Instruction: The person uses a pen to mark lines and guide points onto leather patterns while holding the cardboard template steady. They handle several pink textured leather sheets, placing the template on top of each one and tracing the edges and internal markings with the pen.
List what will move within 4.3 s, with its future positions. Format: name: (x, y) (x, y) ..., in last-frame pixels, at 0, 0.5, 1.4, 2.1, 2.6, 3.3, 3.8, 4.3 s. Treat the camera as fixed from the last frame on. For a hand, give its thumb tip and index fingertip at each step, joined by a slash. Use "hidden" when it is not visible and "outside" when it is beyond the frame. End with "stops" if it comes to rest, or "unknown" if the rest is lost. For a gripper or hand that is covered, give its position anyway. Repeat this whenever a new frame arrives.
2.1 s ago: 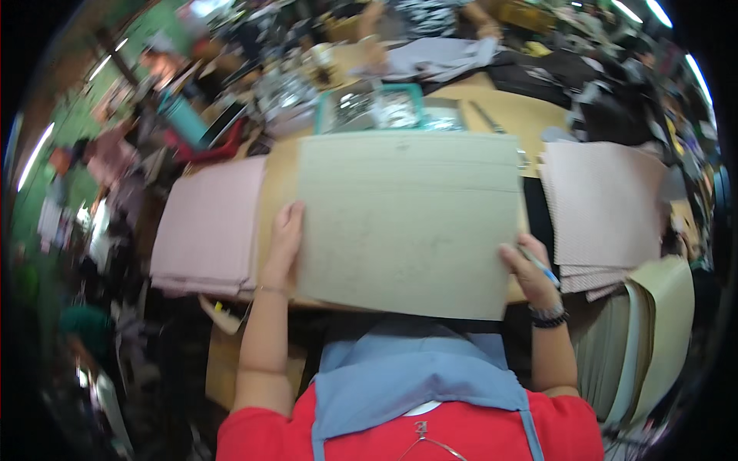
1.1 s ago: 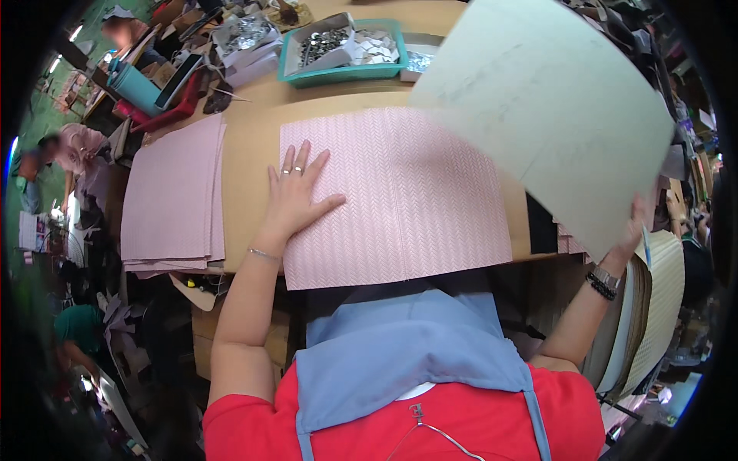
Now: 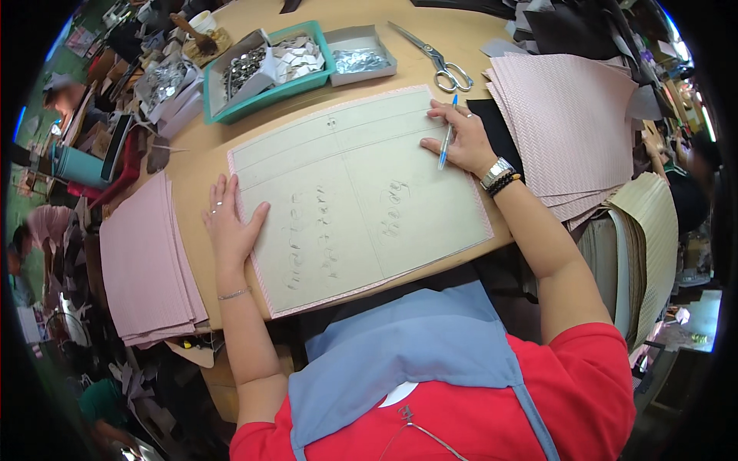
left hand: (266, 206)/(235, 176) (362, 281)/(366, 246) (486, 307)/(497, 299) (274, 195)/(240, 159) (271, 200)/(237, 161) (279, 198)/(240, 160) (279, 194)/(240, 160) (274, 200)/(239, 161)

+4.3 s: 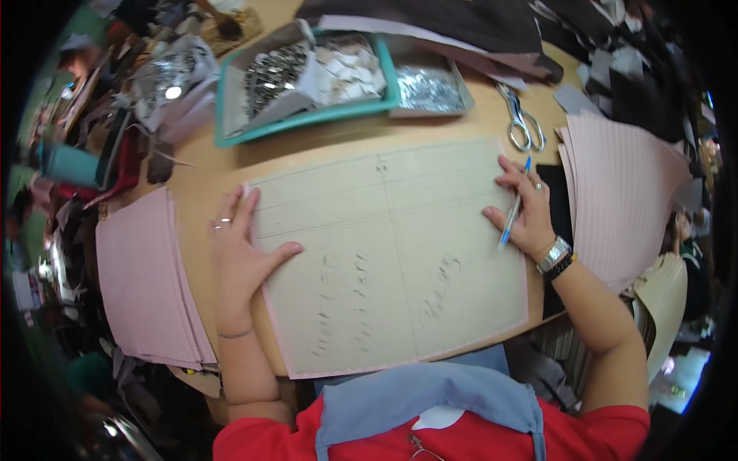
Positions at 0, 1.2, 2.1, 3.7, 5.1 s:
pale green cardboard template: (394, 254) (390, 234) (391, 264) (395, 262) (410, 246)
blue ballpoint pen: (514, 204) (518, 203) (492, 206) (279, 142) (527, 125)
left hand: (297, 249)/(256, 195) (295, 257)/(251, 195) (280, 217)/(248, 173) (390, 260)/(337, 199) (482, 223)/(474, 158)
right hand: (487, 212)/(500, 166) (488, 218)/(499, 182) (482, 198)/(500, 154) (256, 168)/(265, 155) (505, 121)/(502, 121)

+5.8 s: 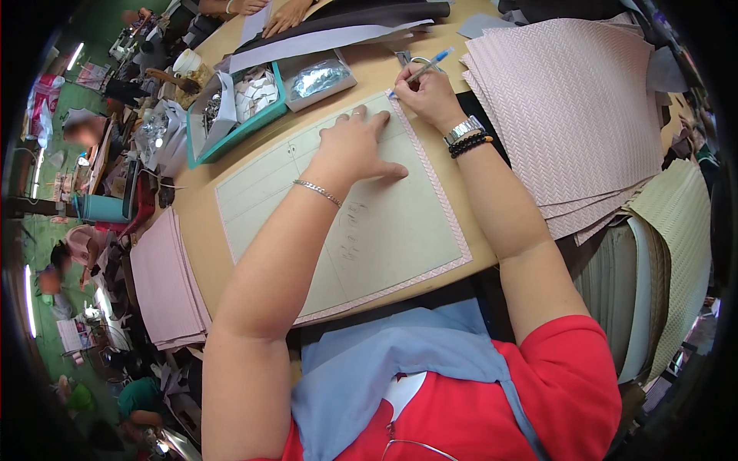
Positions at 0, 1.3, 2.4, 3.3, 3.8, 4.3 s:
pale green cardboard template: (334, 207) (326, 219) (329, 219) (310, 225) (318, 227) (318, 218)
blue ballpoint pen: (420, 73) (291, 112) (297, 112) (286, 240) (288, 313) (332, 275)
left hand: (401, 178)/(383, 115) (319, 230)/(284, 171) (318, 225)/(285, 169) (276, 261)/(248, 201) (281, 282)/(256, 216) (280, 280)/(256, 214)
right hand: (396, 85)/(399, 87) (284, 139)/(291, 135) (287, 130)/(303, 133) (276, 255)/(270, 253) (282, 323)/(275, 323) (318, 294)/(317, 292)

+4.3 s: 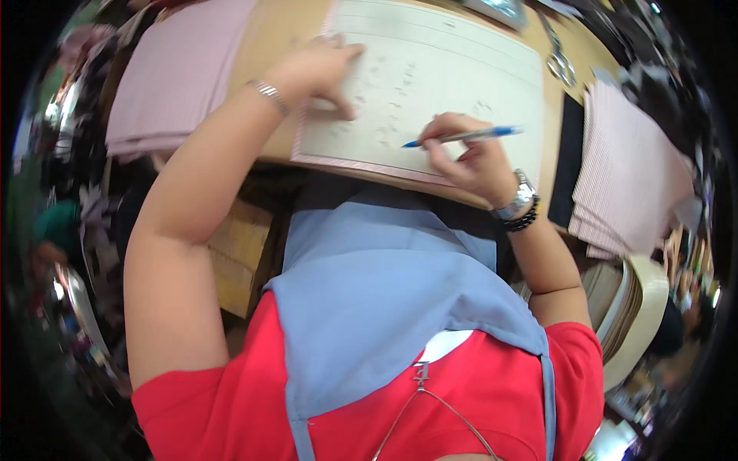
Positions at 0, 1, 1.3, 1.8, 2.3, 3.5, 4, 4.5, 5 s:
pale green cardboard template: (429, 90) (428, 95) (441, 93) (411, 94) (386, 48) (575, 66) (649, 132) (648, 133) (641, 128)
blue ballpoint pen: (464, 136) (551, 192) (542, 180) (545, 158) (634, 172) (638, 242) (653, 272) stops
pink textured leather sheet: (427, 93) (427, 93) (427, 93) (524, 100) (547, 132) hidden hidden hidden hidden
pink textured leather sheet: hidden hidden hidden hidden hidden hidden (398, 50) (423, 65) (423, 65)
pink textured leather sheet: (175, 75) (175, 75) (175, 75) (175, 75) (175, 75) (171, 68) (251, 54) (297, 73) (237, 47)
left hand: (343, 119)/(361, 46) (327, 115)/(349, 41) (347, 101)/(334, 41) (297, 71)/(301, 57) (250, 67)/(279, 53) (223, 67)/(190, 60) (349, 99)/(343, 54) (261, 46)/(226, 29) (164, 22)/(147, 22)
right hand: (429, 145)/(428, 143) (533, 192)/(533, 191) (532, 168)/(537, 155) (539, 145)/(546, 140) (636, 151)/(637, 150) (636, 193)/(636, 178) (666, 231)/(665, 214) (667, 235)/(666, 220) (665, 228)/(662, 212)

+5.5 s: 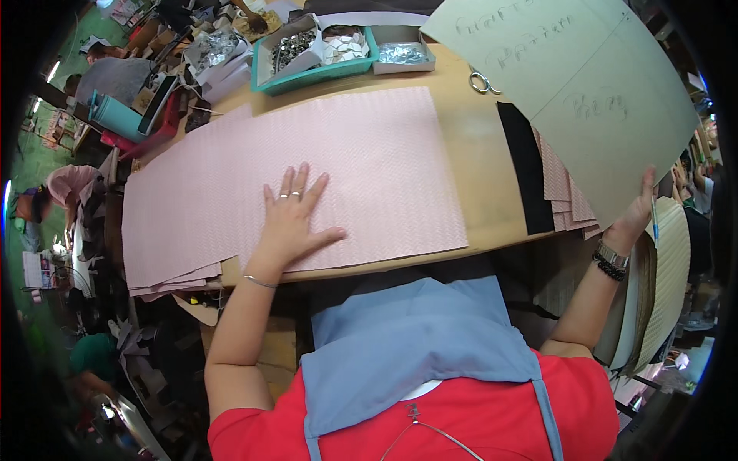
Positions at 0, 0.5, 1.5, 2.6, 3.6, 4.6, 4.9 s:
pale green cardboard template: (577, 86) (465, 149) (385, 188) (375, 181) (381, 182) (383, 175) (381, 182)
blue ballpoint pen: (654, 219) (607, 191) (503, 147) (476, 126) (486, 121) (475, 122) (471, 127)
pink textured leather sheet: (352, 179) (327, 194) (383, 174) (383, 182) stops
left hand: (346, 236)/(325, 178) (289, 177)/(271, 150) (285, 173)/(263, 143) (285, 178)/(260, 146) (298, 170)/(268, 140) unknown
right hand: (652, 168)/(644, 152) (583, 163)/(576, 150) (478, 152)/(490, 126) (453, 136)/(462, 117) (462, 130)/(468, 109) (455, 123)/(467, 105) (453, 125)/(464, 105)

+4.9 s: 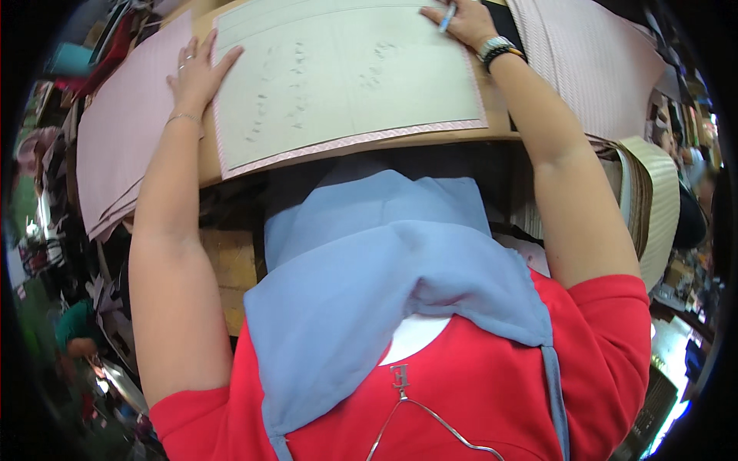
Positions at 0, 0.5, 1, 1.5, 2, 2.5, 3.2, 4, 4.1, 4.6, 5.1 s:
pale green cardboard template: (340, 67) (348, 57) (340, 58) (335, 56) (333, 58) (338, 64) (346, 53) (343, 59) stops
blue ballpoint pen: (446, 16) (463, 14) outside outside outside outside outside outside outside outside outside
left hand: (242, 52)/(214, 30) (254, 45)/(222, 19) (307, 61)/(278, 23) (312, 69)/(278, 37) (312, 65)/(277, 31) (313, 60)/(286, 19) (426, 46)/outside (371, 25)/outside (315, 39)/(291, 1) (314, 66)/(291, 14) (317, 64)/(291, 15)
right hand: (425, 12)/outside (434, 9)/outside outside (219, 9)/(224, 7) (218, 10)/(224, 7) outside outside outside outside outside outside

